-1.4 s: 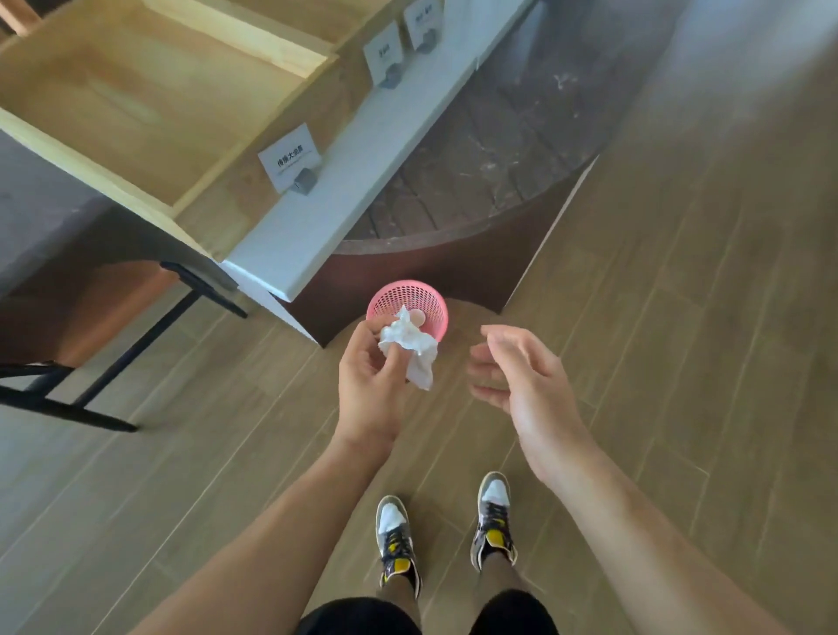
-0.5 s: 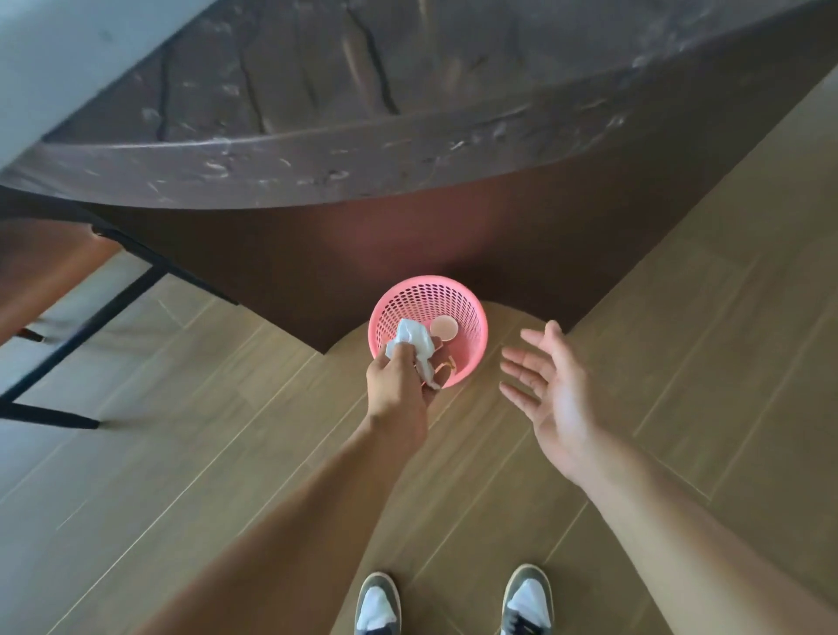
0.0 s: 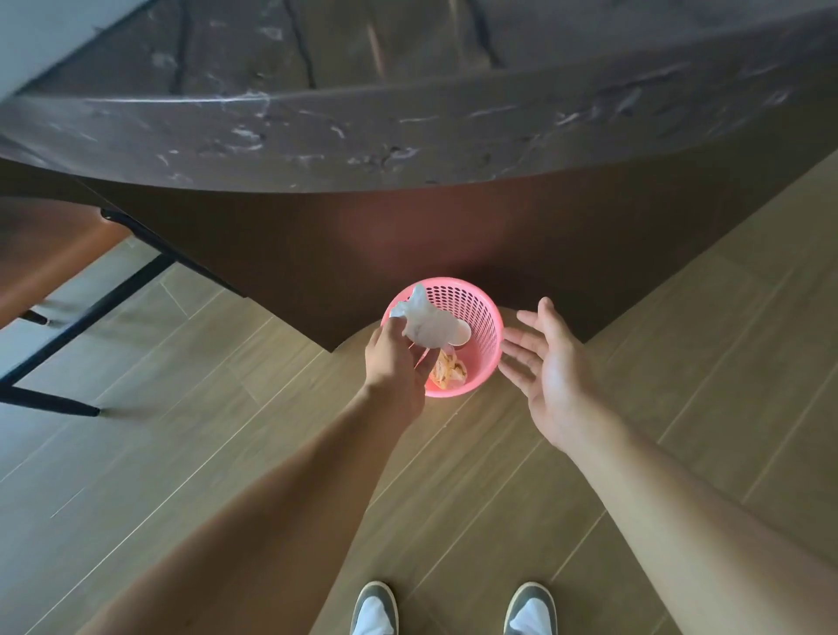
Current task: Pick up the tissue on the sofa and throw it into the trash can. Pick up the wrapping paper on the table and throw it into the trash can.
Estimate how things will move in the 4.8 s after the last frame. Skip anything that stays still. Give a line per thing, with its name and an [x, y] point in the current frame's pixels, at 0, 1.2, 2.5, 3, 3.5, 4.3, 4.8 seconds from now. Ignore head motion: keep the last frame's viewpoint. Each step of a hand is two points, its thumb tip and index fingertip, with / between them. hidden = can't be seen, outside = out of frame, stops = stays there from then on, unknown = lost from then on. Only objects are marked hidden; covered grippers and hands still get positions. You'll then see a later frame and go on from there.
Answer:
crumpled white tissue: [427, 321] [379, 441] hidden hidden hidden hidden hidden
left hand: [406, 323]/[412, 315] [323, 434]/[355, 401] unknown
right hand: [539, 302]/[512, 311] [575, 374]/[490, 364] unknown

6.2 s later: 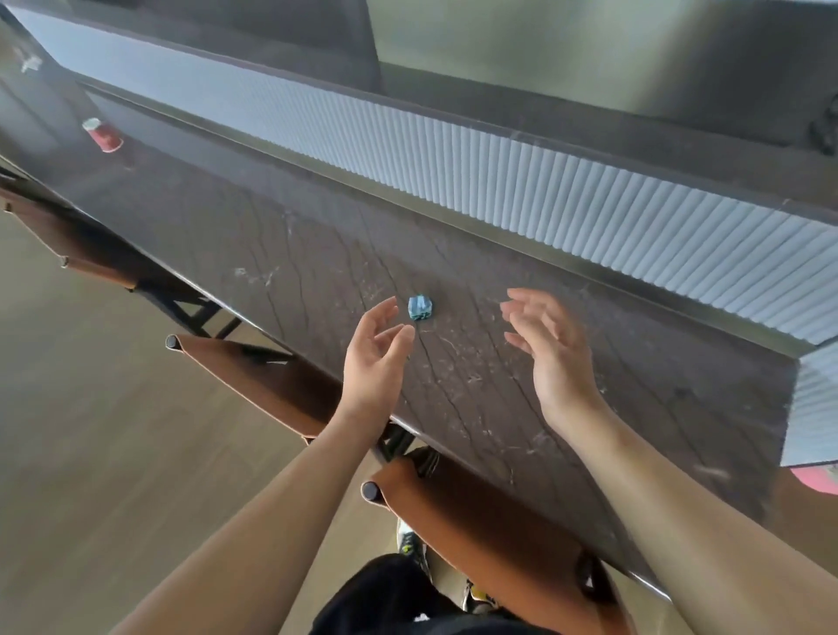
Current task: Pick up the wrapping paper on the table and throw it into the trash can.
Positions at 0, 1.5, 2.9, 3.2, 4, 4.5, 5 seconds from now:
crumpled blue wrapping paper: [419, 308] [431, 313] [382, 329] [537, 415] hidden hidden hidden
left hand: [407, 327]/[397, 299] [427, 322]/[425, 309] [407, 357]/[401, 293] [559, 448]/[576, 376] unknown
right hand: [511, 309]/[505, 297] [497, 320]/[501, 301] [531, 372]/[543, 341] [702, 483]/[718, 453] unknown

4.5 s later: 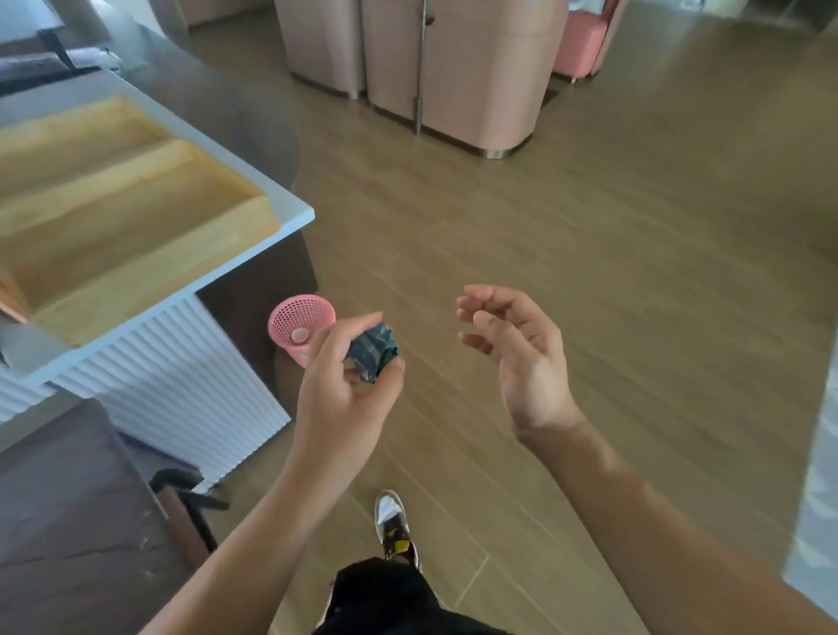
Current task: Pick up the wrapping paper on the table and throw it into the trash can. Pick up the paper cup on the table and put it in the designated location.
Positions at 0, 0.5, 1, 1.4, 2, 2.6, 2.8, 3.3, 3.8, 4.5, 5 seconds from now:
crumpled blue wrapping paper: [373, 351] [370, 189] [369, 139] [355, 136] [343, 183] [329, 271] [323, 290] [299, 295] [287, 293] [324, 308] [324, 308]
left hand: [397, 361]/[386, 315] [388, 170]/[379, 136] [385, 124]/[380, 92] [370, 110]/[359, 85] [352, 157]/[343, 141] [325, 256]/[329, 249] [319, 280]/[322, 274] [298, 286]/[299, 289] [291, 283]/[290, 285] [306, 274]/[309, 272] [328, 249]/[329, 237]
right hand: [479, 317]/[468, 295] [430, 147]/[421, 135] [411, 89]/[401, 84] [369, 91]/[358, 92] [351, 138]/[342, 137] [339, 221]/[333, 221] [334, 239]/[329, 239] [320, 244]/[315, 245] [322, 237]/[316, 240] [326, 227]/[324, 224] [340, 211]/[334, 212]

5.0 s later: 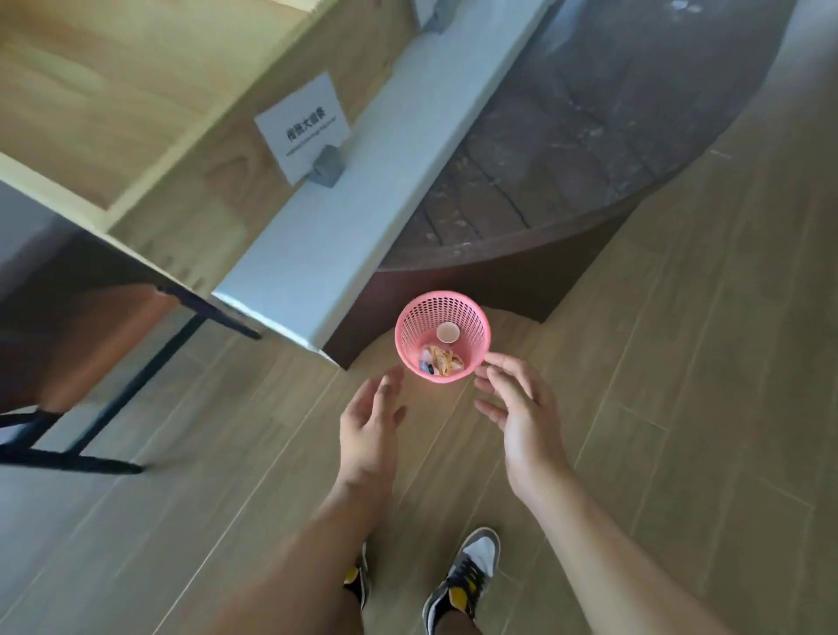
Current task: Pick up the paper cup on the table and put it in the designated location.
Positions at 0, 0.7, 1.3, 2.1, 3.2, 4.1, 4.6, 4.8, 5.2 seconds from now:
left hand: [388, 375]/[411, 368] outside unknown
right hand: [488, 368]/[479, 355] outside unknown

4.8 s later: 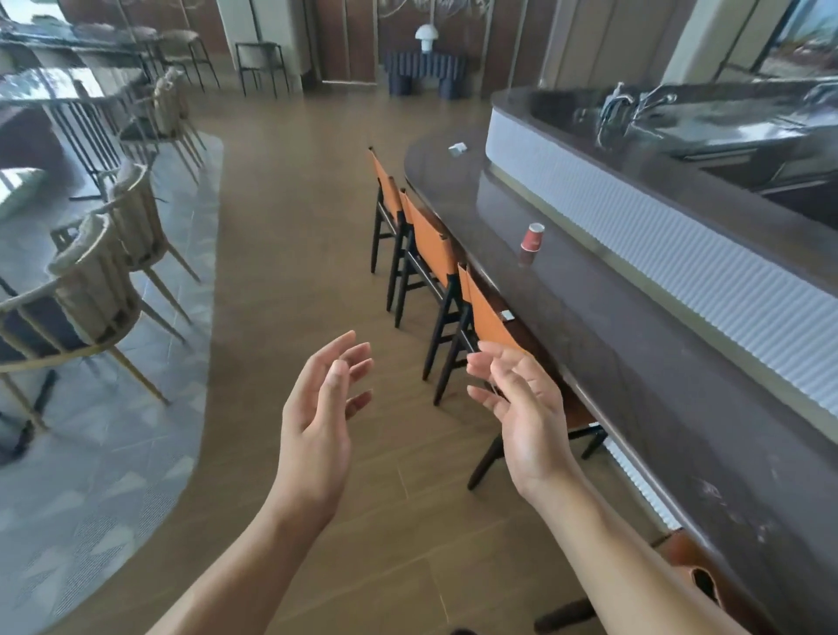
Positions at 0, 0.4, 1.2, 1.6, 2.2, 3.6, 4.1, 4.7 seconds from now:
red paper cup: [533, 237] [533, 237] [533, 237] [533, 237] [533, 237] [554, 174] [546, 164] [519, 191]
left hand: [335, 361]/[356, 333] [420, 254]/[433, 246] [484, 168]/[493, 166] [482, 147]/[490, 148] [519, 169]/[524, 169] [537, 153]/[545, 154] [538, 133]/[560, 145] [535, 144]/[579, 166]
right hand: [493, 362]/[475, 348] [519, 275]/[507, 267] [542, 191]/[539, 186] [529, 168]/[532, 164] [537, 190]/[556, 193] [546, 168]/[568, 172] [543, 152]/[569, 156] [519, 164]/[552, 168]

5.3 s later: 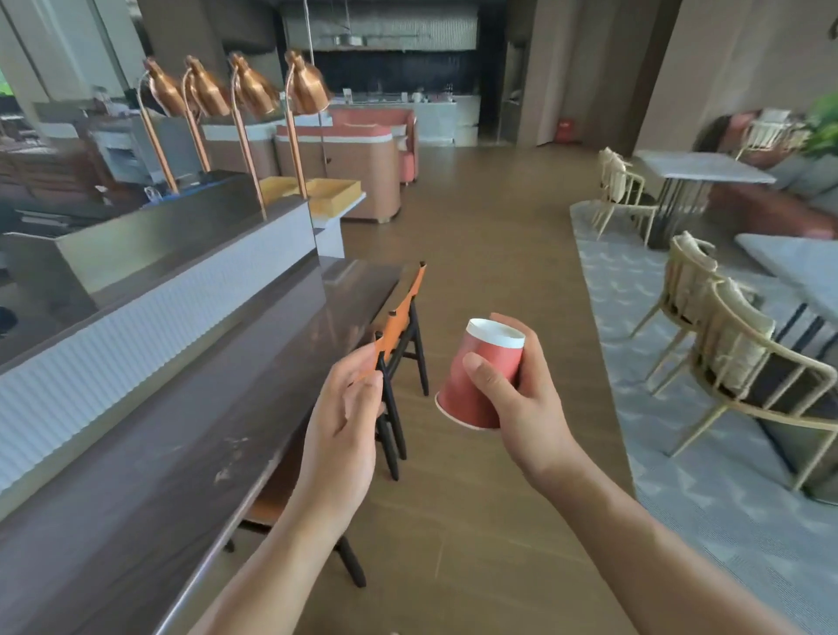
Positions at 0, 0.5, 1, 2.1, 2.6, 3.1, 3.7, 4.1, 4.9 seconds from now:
red paper cup: [481, 374] [492, 229] [534, 186] [511, 135] [495, 135] [479, 128] [429, 122] [400, 126] [341, 120]
left hand: [371, 373]/[383, 342] [420, 214]/[424, 201] [478, 171]/[482, 159] [475, 124]/[477, 119] [465, 124]/[466, 120] [454, 120]/[452, 117] [410, 118]/[406, 117] [384, 119]/[380, 119] [330, 116]/[325, 117]
right hand: [468, 363]/[487, 319] [484, 214]/[501, 195] [530, 172]/[541, 161] [508, 126]/[514, 120] [493, 128]/[497, 123] [477, 123]/[478, 117] [427, 119]/[428, 114] [398, 123]/[397, 119] [339, 119]/[335, 115]

